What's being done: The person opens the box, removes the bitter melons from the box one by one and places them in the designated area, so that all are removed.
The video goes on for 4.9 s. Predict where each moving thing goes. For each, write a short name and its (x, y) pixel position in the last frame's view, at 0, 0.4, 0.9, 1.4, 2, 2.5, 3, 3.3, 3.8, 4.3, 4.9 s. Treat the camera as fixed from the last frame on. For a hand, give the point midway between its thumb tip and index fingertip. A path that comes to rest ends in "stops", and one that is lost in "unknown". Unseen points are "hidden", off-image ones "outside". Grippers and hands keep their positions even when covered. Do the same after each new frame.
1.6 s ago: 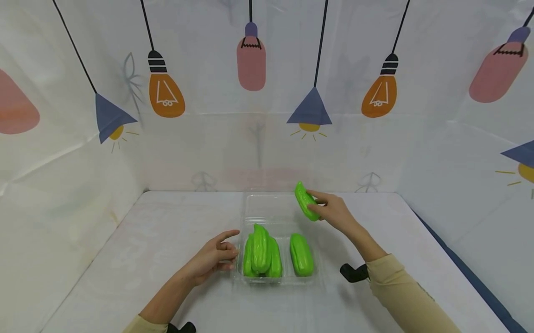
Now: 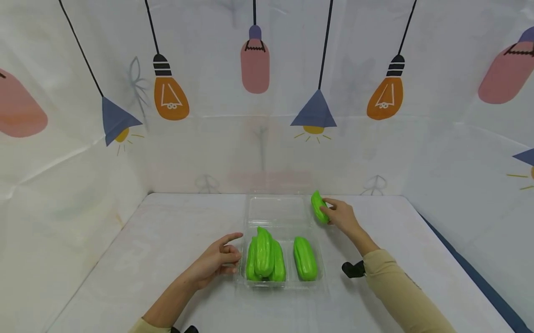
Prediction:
right hand: (324, 204) (323, 204) (323, 204) (324, 204) (327, 203) (330, 202) (321, 201) (307, 202) (286, 215) (272, 226) (263, 237)

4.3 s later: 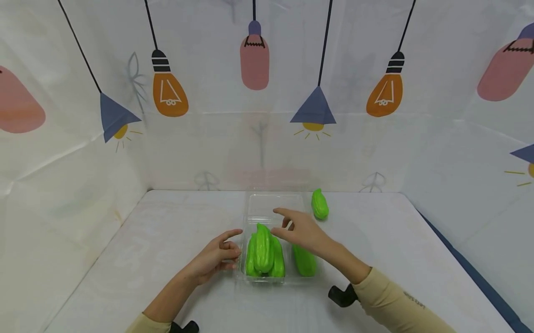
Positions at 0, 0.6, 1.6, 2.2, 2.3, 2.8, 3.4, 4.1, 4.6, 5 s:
green bitter melon: (264, 248) (264, 248) (264, 248) (264, 247) (264, 246) (266, 240) (274, 235) (292, 226) (309, 218) (317, 212)
right hand: (272, 223) (263, 233) (256, 242) (259, 240) (259, 239) (262, 234) (273, 227) (293, 218) (311, 210) (320, 203)

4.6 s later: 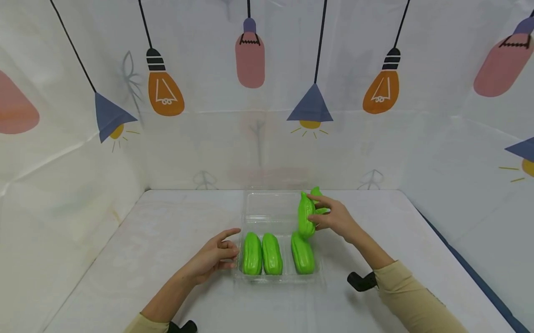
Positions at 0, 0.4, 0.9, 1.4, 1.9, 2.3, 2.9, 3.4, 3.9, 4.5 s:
green bitter melon: (306, 216) (314, 209) (322, 205) (330, 200) stops
right hand: (308, 208) (317, 201) (327, 197) (335, 192) (341, 191) (341, 191) (339, 194) (338, 195) (340, 196) (344, 195)

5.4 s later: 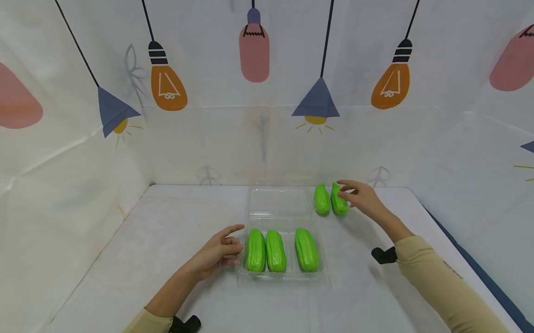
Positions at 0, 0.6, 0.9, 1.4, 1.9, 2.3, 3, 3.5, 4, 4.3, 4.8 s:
green bitter melon: (306, 250) (306, 250) (306, 250) (306, 250) (306, 250) (303, 252) (297, 254) (297, 253) (297, 253) (296, 252) (295, 248)
right hand: (341, 189) (324, 202) (318, 207) (309, 221) (302, 235) (297, 244) (290, 253) (289, 253) (289, 254) (289, 253) (291, 246)

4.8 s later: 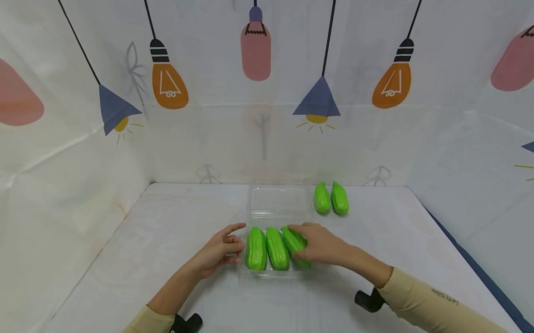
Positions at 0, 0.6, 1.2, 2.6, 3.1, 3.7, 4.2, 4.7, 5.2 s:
green bitter melon: (296, 247) (300, 238) (307, 223) (326, 201) (335, 193) (345, 188) (352, 188) (356, 191) (356, 196)
right hand: (292, 245) (296, 235) (303, 221) (325, 196) (336, 187) (346, 181) (354, 182) (359, 185) (359, 190)

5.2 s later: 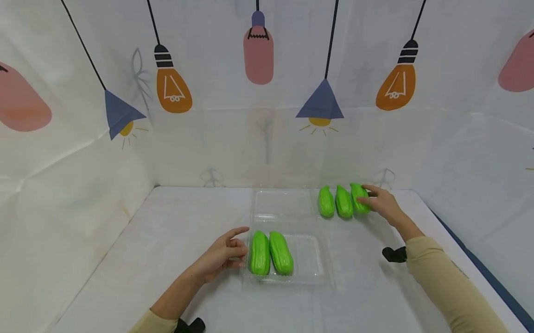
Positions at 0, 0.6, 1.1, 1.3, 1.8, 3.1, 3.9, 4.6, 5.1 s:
right hand: (363, 193) (361, 196) (361, 196) (360, 196) (361, 196) (362, 193) (341, 196) (310, 210) (299, 221)

